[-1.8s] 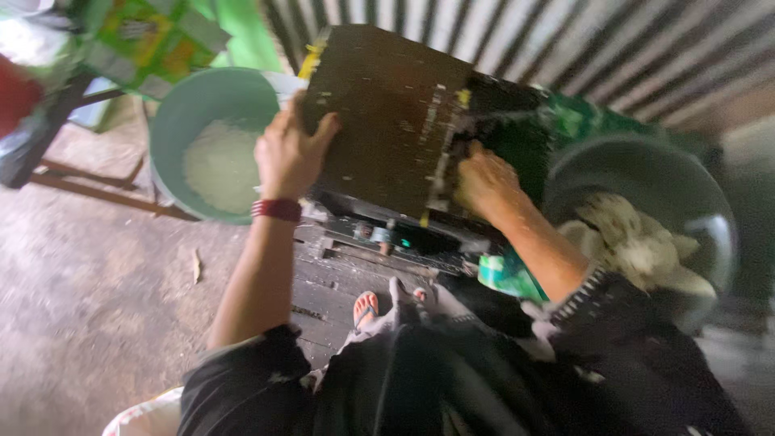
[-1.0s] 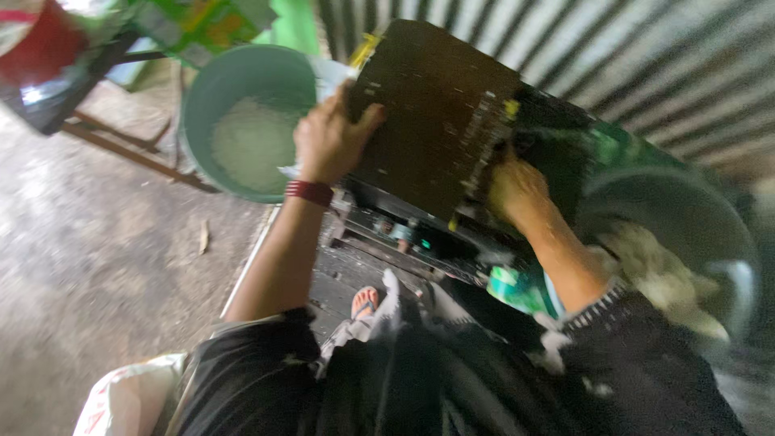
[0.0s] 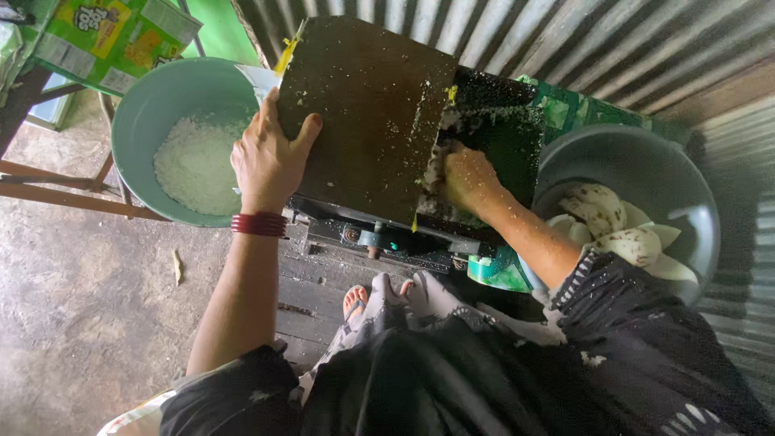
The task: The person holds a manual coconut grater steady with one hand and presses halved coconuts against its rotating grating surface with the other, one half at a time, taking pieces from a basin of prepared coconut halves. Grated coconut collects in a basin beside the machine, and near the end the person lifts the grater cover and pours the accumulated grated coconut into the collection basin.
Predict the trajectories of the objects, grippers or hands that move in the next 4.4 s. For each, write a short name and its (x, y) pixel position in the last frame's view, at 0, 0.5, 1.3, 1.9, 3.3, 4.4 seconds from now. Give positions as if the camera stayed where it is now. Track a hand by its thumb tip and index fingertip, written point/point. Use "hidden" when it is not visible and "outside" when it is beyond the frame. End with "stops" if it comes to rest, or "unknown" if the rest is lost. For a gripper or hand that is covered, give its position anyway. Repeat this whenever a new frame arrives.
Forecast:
white coconut piece: (632, 247) (632, 247) (632, 247) (632, 247) (632, 247) (577, 246)
right hand: (446, 185)/(451, 169) (464, 183)/(464, 174) (455, 181)/(457, 181) (447, 181)/(450, 181) (435, 188)/(436, 187) (560, 209)/(581, 191)

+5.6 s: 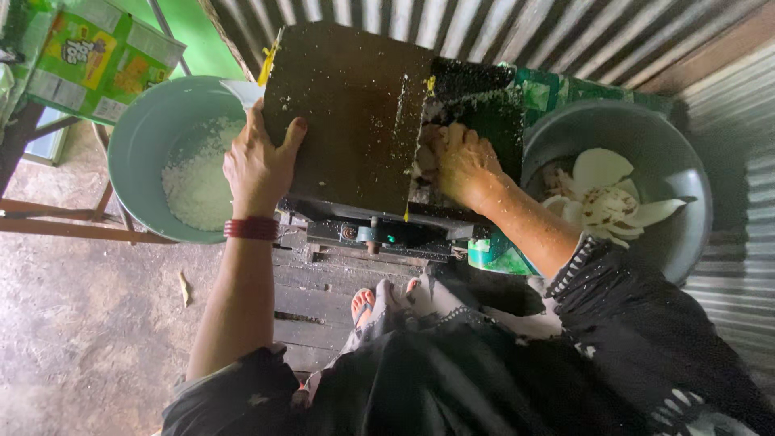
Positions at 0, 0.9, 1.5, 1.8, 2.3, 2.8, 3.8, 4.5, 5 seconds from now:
white coconut piece: (432, 155) (436, 153) (428, 158) (437, 157) (430, 165) (427, 163) (426, 167) (430, 164) (424, 168)
right hand: (433, 172)/(436, 135) (451, 167)/(444, 146) (432, 173)/(432, 141) (453, 176)/(458, 157) (446, 175)/(447, 163) (437, 174)/(445, 146) (445, 177)/(448, 173) (450, 174)/(449, 174) (442, 180)/(442, 179)

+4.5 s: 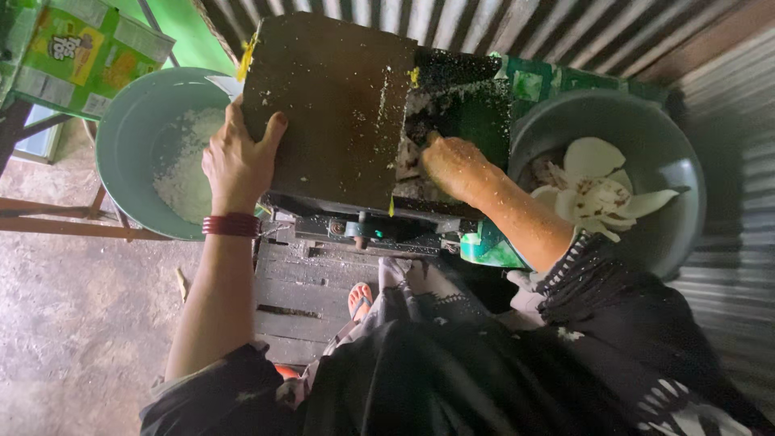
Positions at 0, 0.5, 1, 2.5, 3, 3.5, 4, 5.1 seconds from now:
white coconut piece: (592, 159) (592, 159) (592, 159) (429, 138) (423, 147) (416, 151) stops
right hand: (440, 167)/(439, 167) (431, 173)/(432, 172) (415, 168)/(412, 167) (455, 168)/(439, 124) (441, 167)/(425, 132) (428, 169)/(417, 139) (434, 167)/(432, 135) (432, 173)/(437, 158)

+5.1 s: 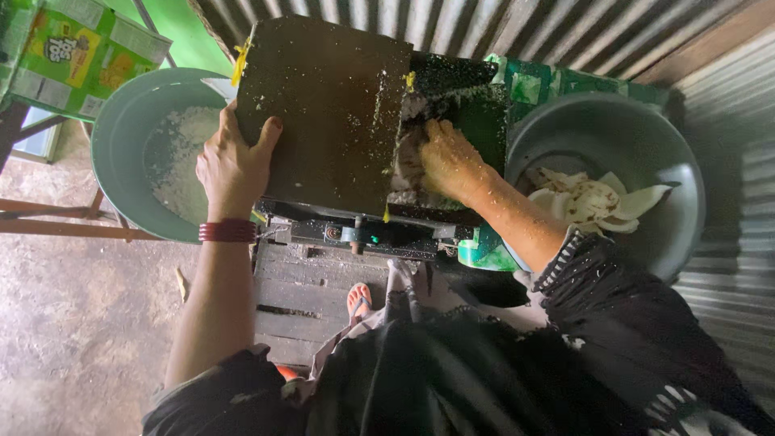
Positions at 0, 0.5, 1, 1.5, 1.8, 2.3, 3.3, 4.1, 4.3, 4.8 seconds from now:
white coconut piece: (414, 157) (410, 159) (416, 152) (413, 160) (411, 165) (414, 145) (424, 138) (424, 145) (415, 153) (404, 159)
right hand: (429, 177)/(434, 161) (421, 171)/(421, 152) (443, 163)/(443, 159) (431, 169)/(432, 166) (423, 170)/(424, 165) (425, 148)/(427, 125) (430, 146)/(440, 141) (437, 147)/(444, 147) (429, 157)/(433, 157) (416, 168)/(414, 167)

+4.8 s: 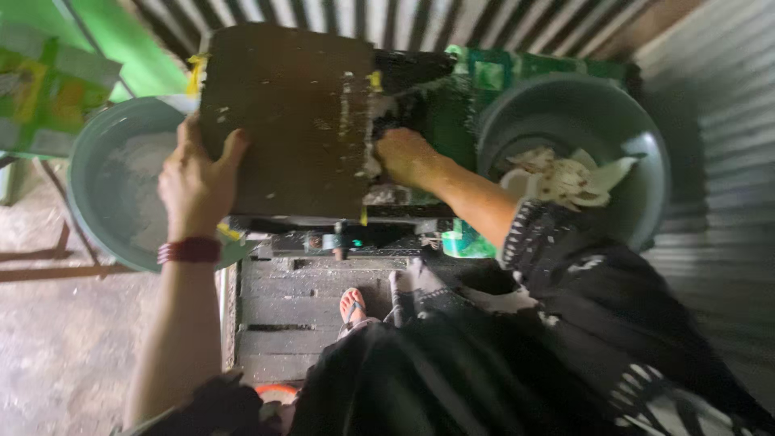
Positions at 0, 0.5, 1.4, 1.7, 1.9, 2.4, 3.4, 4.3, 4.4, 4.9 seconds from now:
large white coconut half: hidden hidden (430, 116) (400, 129) (389, 132) (386, 139) (391, 165) (386, 146) stops
right hand: (390, 163)/(389, 162) (494, 134)/(497, 125) (458, 106)/(440, 78) (399, 146)/(400, 96) (392, 154)/(396, 93) (391, 155)/(390, 112) (394, 192)/(392, 136) (387, 174)/(385, 115) (386, 174)/(383, 116) (381, 175)/(382, 106)

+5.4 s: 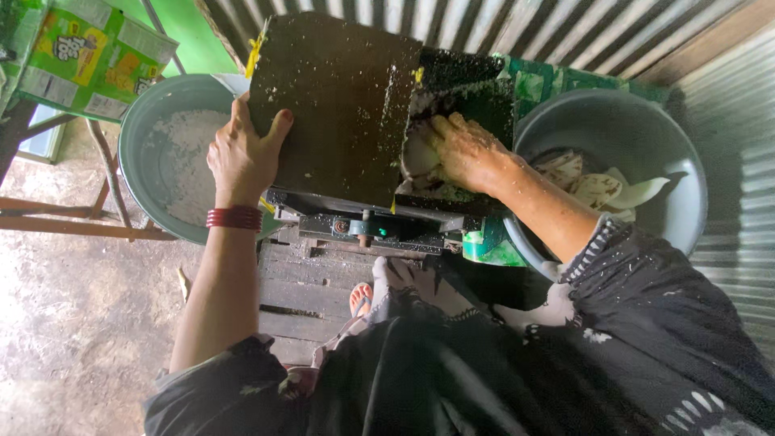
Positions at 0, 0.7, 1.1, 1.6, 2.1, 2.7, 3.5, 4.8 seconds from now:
right hand: (434, 177)/(424, 133) (427, 174)/(437, 119) (452, 156)/(451, 133) (444, 154)/(434, 133) (437, 167)/(432, 126) (449, 159)/(436, 143) (423, 174)/(430, 117) (424, 172)/(432, 117)

